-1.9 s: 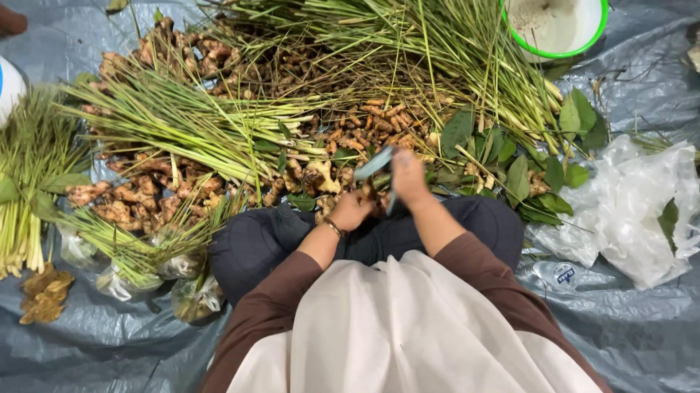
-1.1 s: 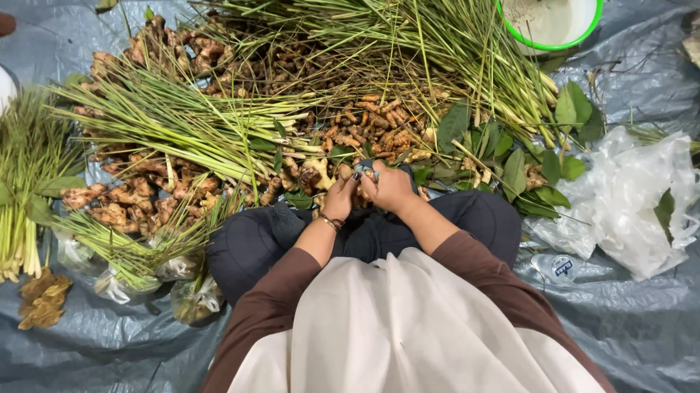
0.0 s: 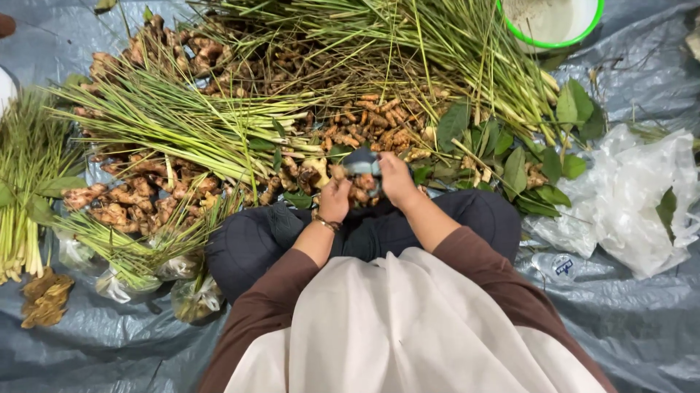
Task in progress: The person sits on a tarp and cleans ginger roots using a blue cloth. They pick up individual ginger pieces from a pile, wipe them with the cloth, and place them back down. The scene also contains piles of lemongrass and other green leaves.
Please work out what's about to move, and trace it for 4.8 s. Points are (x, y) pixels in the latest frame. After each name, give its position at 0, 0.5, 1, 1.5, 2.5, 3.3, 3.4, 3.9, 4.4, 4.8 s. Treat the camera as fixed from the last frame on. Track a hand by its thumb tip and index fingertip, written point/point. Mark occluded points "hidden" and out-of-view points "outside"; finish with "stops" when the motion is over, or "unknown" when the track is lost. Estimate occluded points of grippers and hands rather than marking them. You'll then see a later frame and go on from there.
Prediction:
blue cloth: (362, 164) (369, 160) (368, 160) (369, 160) (375, 196) (372, 155) (364, 162) (401, 148) (372, 172) (415, 148)
knobby reddish ginger root: (360, 187) (353, 180) (348, 173) (357, 177) (353, 178) (360, 180) (362, 187) (349, 169) (356, 176) (360, 176)
left hand: (346, 183)/(347, 190) (346, 176)/(348, 183) (346, 173)/(344, 166) (351, 177)/(352, 171) (369, 196)/(371, 191) (342, 172)/(333, 152) (353, 175)/(357, 166) (339, 171)/(339, 171) (364, 187)/(365, 183) (356, 182)/(357, 178)
right hand: (382, 158)/(377, 163) (360, 180)/(373, 175) (361, 176)/(369, 169) (366, 177)/(377, 173) (368, 165)/(375, 165) (371, 173)/(376, 170) (370, 178)/(373, 175) (396, 153)/(399, 148) (368, 167)/(373, 168) (426, 127)/(430, 122)

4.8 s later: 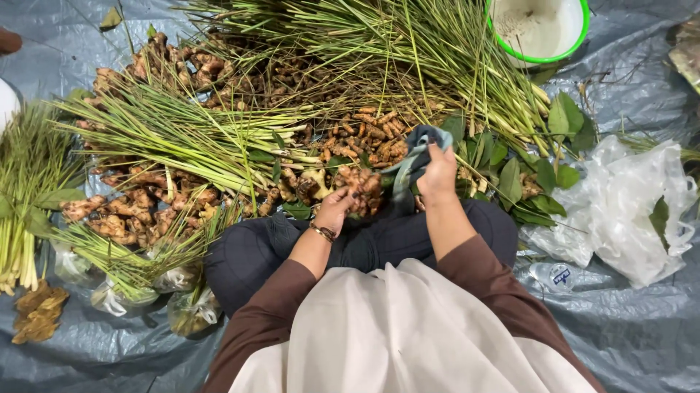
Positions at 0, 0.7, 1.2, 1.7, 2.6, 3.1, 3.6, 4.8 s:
blue cloth: (413, 159) (373, 174) (375, 173) (389, 167) (412, 161) (347, 165) (369, 174) (376, 190)
knobby reddish ginger root: (359, 187) (359, 188) (355, 187) (368, 192) (355, 188) hidden hidden (338, 169)
left hand: (355, 193)/(356, 189) (363, 194)/(366, 192) (358, 192)/(358, 187) (367, 200)/(366, 193) (359, 200)/(353, 206) (344, 184)/(347, 178) (365, 195)/(361, 197) (324, 180)/(334, 180)
right hand: (424, 140)/(427, 134) (375, 168)/(376, 170) (371, 170)/(368, 163) (403, 154)/(395, 153) (426, 141)/(419, 142) (360, 198)/(348, 193) (375, 189)/(377, 165) (387, 188)/(382, 189)

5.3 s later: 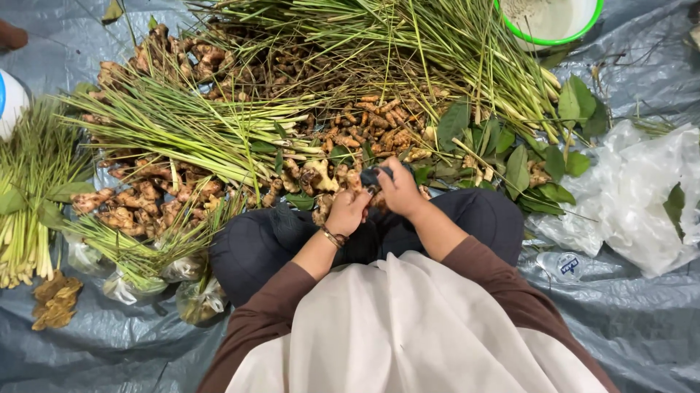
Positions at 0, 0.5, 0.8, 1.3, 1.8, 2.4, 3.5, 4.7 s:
blue cloth: (374, 177) (364, 194) (376, 182) (415, 168) (373, 173) (372, 170) (373, 165) (346, 199)
knobby reddish ginger root: (355, 183) (373, 203) (384, 216) (377, 199) (358, 189) (352, 176) (352, 172) (342, 169)
left hand: (369, 193)/(367, 208) (383, 214)/(376, 212) (380, 223)/(371, 213) (366, 213)/(357, 207) (359, 206)/(355, 200) (354, 188)/(352, 180) (349, 187)/(351, 193) (341, 190)/(350, 191)
right hand: (378, 172)/(377, 169) (359, 195)/(355, 189) (372, 178)/(373, 179) (422, 143)/(414, 143) (367, 173)/(367, 176) (370, 162)/(361, 174) (373, 168)/(368, 168) (357, 207)/(354, 203)

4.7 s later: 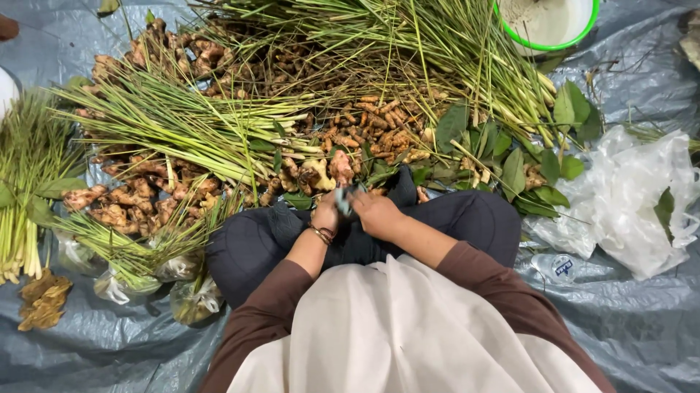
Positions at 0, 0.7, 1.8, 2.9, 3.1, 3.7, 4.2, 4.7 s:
blue cloth: (346, 201) (349, 191) (395, 191) (394, 185) stops
knobby reddish ginger root: (341, 171) (340, 167) outside outside outside outside hidden hidden
left hand: (340, 192)/(349, 193) (344, 196)/(341, 207) outside outside outside outside (318, 167)/(307, 158) (304, 185)/(303, 174)
right hand: (356, 209)/(353, 206) (357, 204)/(347, 192) (404, 199)/(402, 196) (400, 198)/(404, 196) (401, 197)/(404, 195) (401, 196)/(400, 193) (398, 193)/(401, 189) (400, 191)/(406, 187)

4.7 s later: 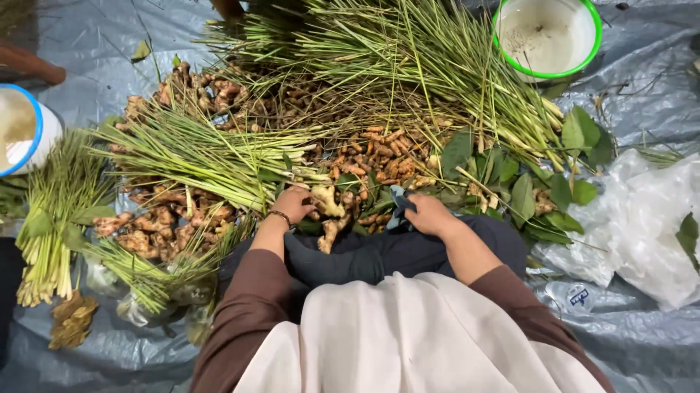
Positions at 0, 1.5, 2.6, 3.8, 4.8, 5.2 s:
blue cloth: (399, 205) (396, 206) (388, 183) (368, 227) (401, 193) (378, 200)
long branched tan ginger root: (334, 227) (334, 227) (350, 204) (346, 199) (374, 215) (366, 219)
left hand: (313, 207)/(312, 197) (316, 205)/(308, 201) (350, 212)/(346, 214) (336, 207)/(343, 212) (357, 218)/(366, 215) (356, 217)/(367, 227)
right hand: (403, 212)/(409, 208) (395, 224)/(398, 219) (401, 185)/(398, 178) (370, 208)/(369, 210) (409, 174)/(403, 177) (368, 195)/(369, 196)

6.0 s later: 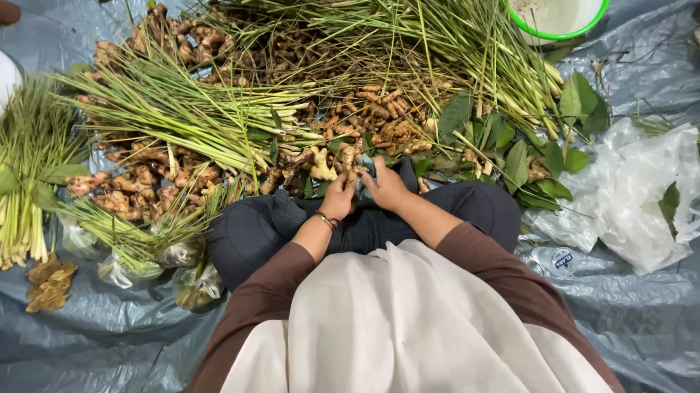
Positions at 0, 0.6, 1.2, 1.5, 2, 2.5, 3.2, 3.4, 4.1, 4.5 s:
blue cloth: (366, 171) (381, 167) (366, 175) (375, 174) (353, 171) (381, 145) (372, 167) (344, 183) (356, 164) (353, 186)
long branched tan ginger root: (349, 166) (354, 186) (353, 204) (357, 208) (348, 209) (359, 184) (352, 169) (351, 159) (351, 150) (355, 160)
left hand: (355, 179)/(357, 174) (344, 167)/(357, 173) (355, 176)/(368, 196) (373, 195)/(373, 205) (346, 171)/(360, 191) (355, 177)/(362, 181) (338, 168)/(351, 175) (334, 159)/(349, 167) (344, 168)/(353, 170) (340, 166)/(352, 170)
right hand: (361, 177)/(370, 166) (391, 157)/(386, 152) (366, 161)/(371, 167) (375, 161)/(383, 170) (358, 180)/(357, 166) (383, 151)/(386, 141) (372, 170)/(369, 167) (348, 193)/(347, 174) (358, 178)/(363, 156) (340, 197)/(356, 185)

